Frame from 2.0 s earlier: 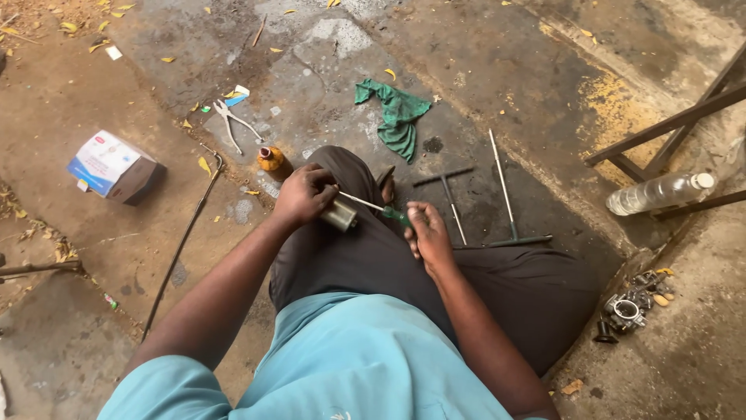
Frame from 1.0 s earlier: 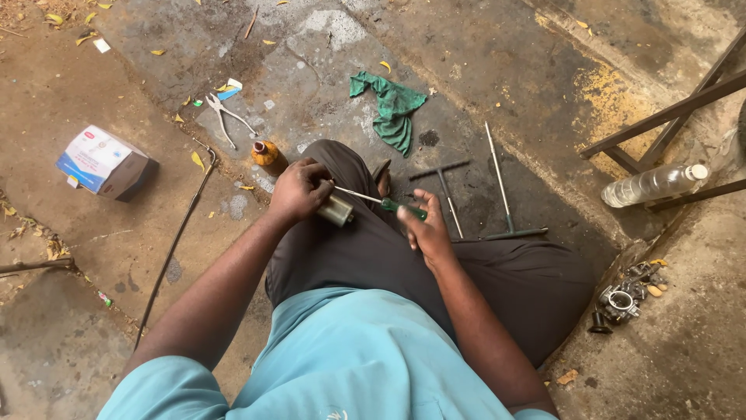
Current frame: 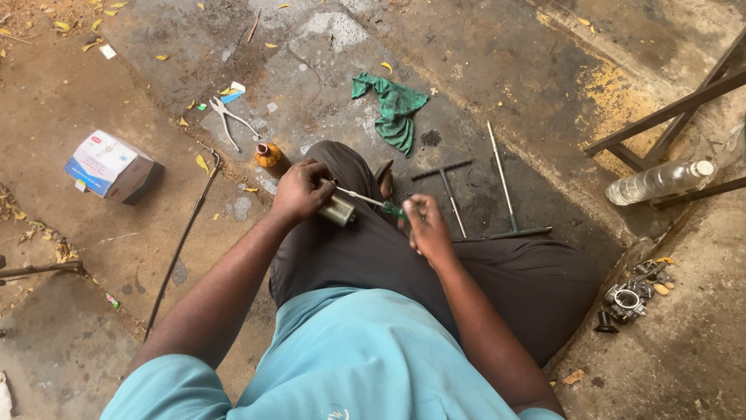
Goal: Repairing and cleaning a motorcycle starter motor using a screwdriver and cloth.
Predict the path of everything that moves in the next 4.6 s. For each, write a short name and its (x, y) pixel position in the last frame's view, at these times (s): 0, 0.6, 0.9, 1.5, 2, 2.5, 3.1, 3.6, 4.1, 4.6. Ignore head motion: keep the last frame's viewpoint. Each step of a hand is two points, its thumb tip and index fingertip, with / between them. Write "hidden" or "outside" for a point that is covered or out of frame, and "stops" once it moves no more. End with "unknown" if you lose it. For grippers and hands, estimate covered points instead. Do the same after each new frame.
metal starter motor: (333, 208) (330, 210) (327, 208) (334, 204) (336, 203) (364, 208) (356, 204) (344, 217) (335, 227) (339, 230)
green-handled screwdriver: (381, 204) (378, 206) (375, 210) (378, 215) (391, 216) (396, 217) (395, 219) (380, 224) (428, 202) (411, 211)
small metal screw: hidden hidden hidden hidden hidden hidden hidden hidden (411, 208) (391, 221)
left hand: (330, 185)/(327, 180) (331, 187)/(326, 182) (326, 175)/(326, 183) (332, 169)/(328, 179) (344, 201)/(312, 168) (373, 234)/(352, 172) (370, 231)/(347, 170) (354, 241)/(333, 180) (348, 251)/(326, 184) (352, 248)/(328, 186)
right hand: (404, 211)/(416, 199) (406, 209)/(410, 202) (402, 215)/(407, 205) (399, 217)/(402, 212) (404, 224)/(396, 208) (383, 233)/(381, 223) (391, 237)/(391, 225) (374, 236)/(372, 224) (413, 209)/(418, 206) (394, 219)/(394, 211)

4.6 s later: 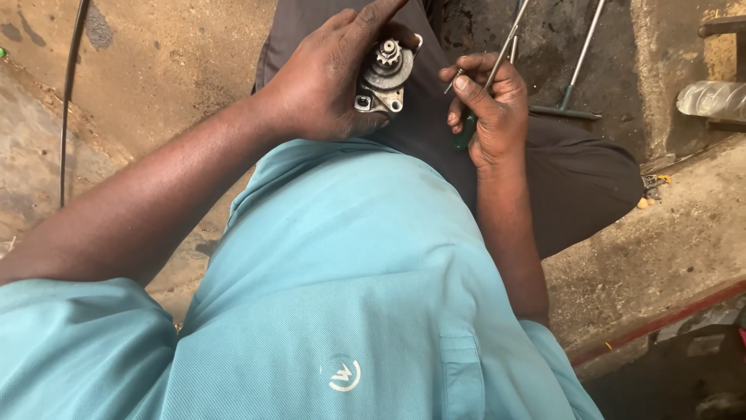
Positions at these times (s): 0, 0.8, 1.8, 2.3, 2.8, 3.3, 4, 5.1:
metal starter motor: (386, 77) (394, 76) (415, 86) (415, 88) (418, 84) (417, 87) (403, 92) (403, 95)
green-handled screwdriver: (492, 77) (501, 83) (474, 80) (477, 78) (481, 77) (476, 81) (480, 78) (545, 69)
small metal screw: (453, 81) (448, 81) (431, 92) stops
left hand: (389, 109)/outside (393, 112)/(429, 2) (408, 115)/(438, 47) (408, 117)/(440, 53) (412, 118)/(438, 45) (418, 114)/(442, 58) (433, 105)/(431, 80) (425, 103)/(430, 88)
right hand: (460, 79)/(465, 66) (454, 82)/(464, 72) (432, 89)/(443, 79) (440, 86)/(445, 76) (440, 87)/(448, 79) (439, 88)/(447, 82) (438, 91)/(447, 87) (643, 63)/(645, 50)

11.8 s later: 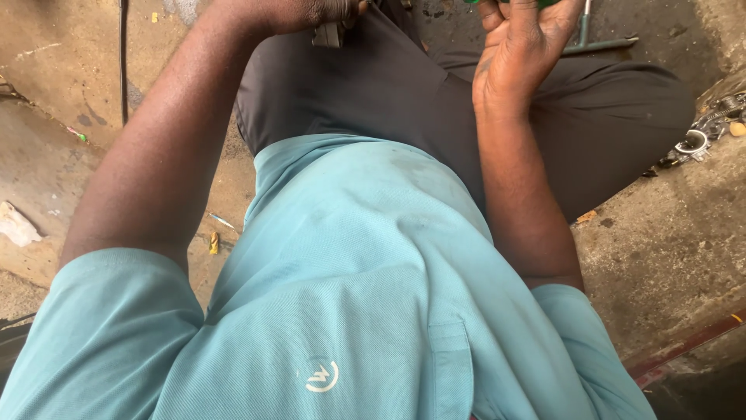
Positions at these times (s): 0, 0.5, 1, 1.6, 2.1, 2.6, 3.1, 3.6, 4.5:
metal starter motor: hidden (333, 19) (341, 12) (348, 9) (358, 40) (356, 33) stops
green-handled screwdriver: (476, 1) outside (466, 7) (476, 26) (474, 38) (471, 31) (468, 33) (469, 33) (477, 29)
right hand: outside outside (518, 11)/outside (517, 20)/outside (517, 41)/(543, 12) (518, 34)/(544, 3) (513, 29)/(534, 10) (507, 32)/(530, 4) (530, 28)/(540, 23)

